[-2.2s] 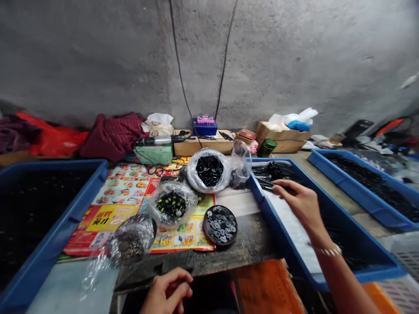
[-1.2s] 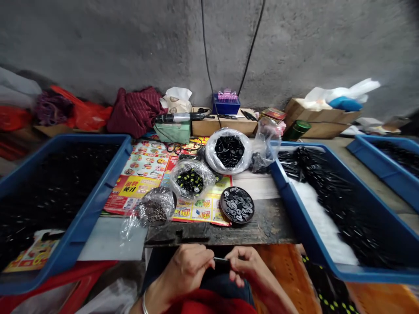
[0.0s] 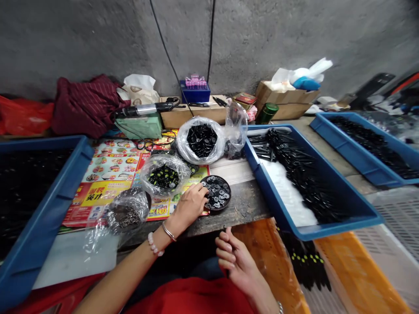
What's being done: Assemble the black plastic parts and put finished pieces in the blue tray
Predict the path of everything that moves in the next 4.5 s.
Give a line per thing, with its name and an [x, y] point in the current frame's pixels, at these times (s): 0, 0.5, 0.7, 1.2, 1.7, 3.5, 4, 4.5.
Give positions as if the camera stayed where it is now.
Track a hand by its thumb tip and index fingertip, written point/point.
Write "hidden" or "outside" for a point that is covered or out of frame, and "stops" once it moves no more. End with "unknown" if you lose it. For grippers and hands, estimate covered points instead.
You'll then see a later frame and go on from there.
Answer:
black scissor half: [227, 246] [227, 249] [228, 249] [231, 248] [213, 254] hidden hidden [188, 272]
left hand: [206, 198]/[209, 197] [207, 197]/[212, 195] [208, 197]/[211, 199] [210, 203]/[213, 204] [203, 234]/[208, 234] outside/[5, 285] outside/[0, 285] unknown
right hand: [229, 229]/[227, 242] [230, 229]/[229, 243] [230, 229]/[230, 244] [232, 229]/[224, 238] [211, 247]/[203, 242] unknown

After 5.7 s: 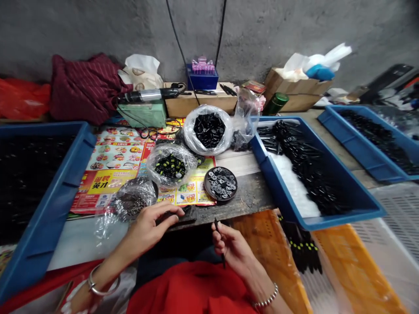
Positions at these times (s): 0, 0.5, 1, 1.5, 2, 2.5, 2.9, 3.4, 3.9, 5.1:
black scissor half: [172, 215] [174, 212] [182, 211] [188, 224] [191, 215] [193, 222] [195, 224] [197, 223] stops
left hand: [177, 215]/[183, 217] [183, 215]/[186, 220] [190, 213]/[192, 218] [195, 226]/[196, 229] [203, 221]/[203, 223] [203, 225]/[205, 225] [205, 224]/[203, 232] [205, 224]/[206, 230] stops
right hand: [218, 225]/[213, 228] [217, 222]/[212, 226] [219, 219]/[212, 222] [213, 230]/[203, 228] [213, 227]/[204, 225] [212, 231]/[204, 236] [210, 234]/[201, 237] [210, 235]/[200, 235] [209, 235]/[200, 235] [210, 234]/[203, 240]

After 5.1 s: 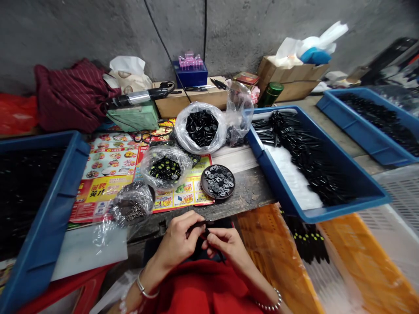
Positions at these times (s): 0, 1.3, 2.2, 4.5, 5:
black scissor half: [215, 245] [215, 227] [257, 241] hidden hidden
black scissor half: [196, 228] [214, 228] [255, 241] hidden hidden
left hand: [202, 226]/[206, 231] [209, 233]/[206, 225] [207, 237]/[216, 223] unknown
right hand: [207, 236]/[201, 241] [223, 221]/[212, 222] [254, 225]/[245, 227] unknown

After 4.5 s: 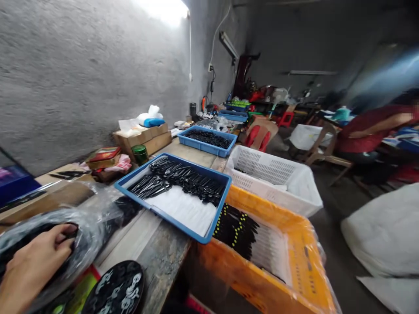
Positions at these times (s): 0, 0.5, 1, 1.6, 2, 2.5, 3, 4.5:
black scissor half: hidden hidden hidden hidden hidden [143, 311] outside outside
black scissor half: hidden hidden hidden hidden hidden [143, 311] outside outside

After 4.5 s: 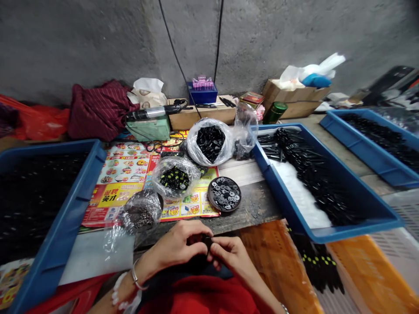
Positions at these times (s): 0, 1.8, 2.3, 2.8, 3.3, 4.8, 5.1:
black scissor half: [209, 248] hidden hidden [198, 255] [204, 244] [203, 252] [203, 252]
black scissor half: [209, 247] hidden hidden [197, 254] [202, 242] [201, 250] [202, 250]
right hand: [209, 245]/[207, 258] [205, 258]/[204, 258] unknown

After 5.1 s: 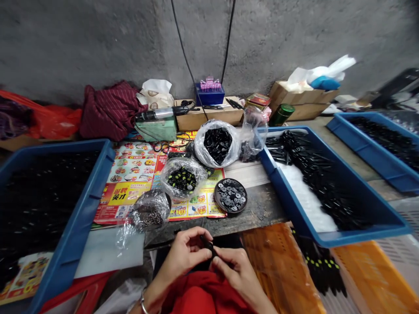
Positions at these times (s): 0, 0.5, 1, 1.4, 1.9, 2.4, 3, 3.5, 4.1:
black scissor half: [212, 251] [212, 260] [215, 260] [215, 261] [216, 264] [213, 249] [179, 230] [177, 234] [193, 221]
black scissor half: [211, 249] [212, 259] [214, 260] [214, 261] [215, 263] [213, 249] [179, 230] [177, 234] [193, 221]
small black round-ended plate: [211, 248] [212, 258] [214, 258] [214, 258] [214, 251] [213, 245] [180, 228] [179, 231] [193, 216]
left hand: [212, 254]/[211, 242] [206, 263]/[215, 255] [209, 262]/[218, 257] [210, 264]/[221, 256] [211, 267]/[221, 262] [208, 250]/[214, 246] [181, 228]/[183, 225] [183, 236]/[180, 226] [196, 221]/[190, 212]
right hand: [212, 256]/[212, 275] [210, 266]/[211, 285] [216, 263]/[212, 278] [214, 262]/[212, 275] [216, 262]/[220, 281] [214, 249]/[212, 262] [203, 215]/[197, 214] [190, 190]/[187, 191] [190, 244]/[191, 242]

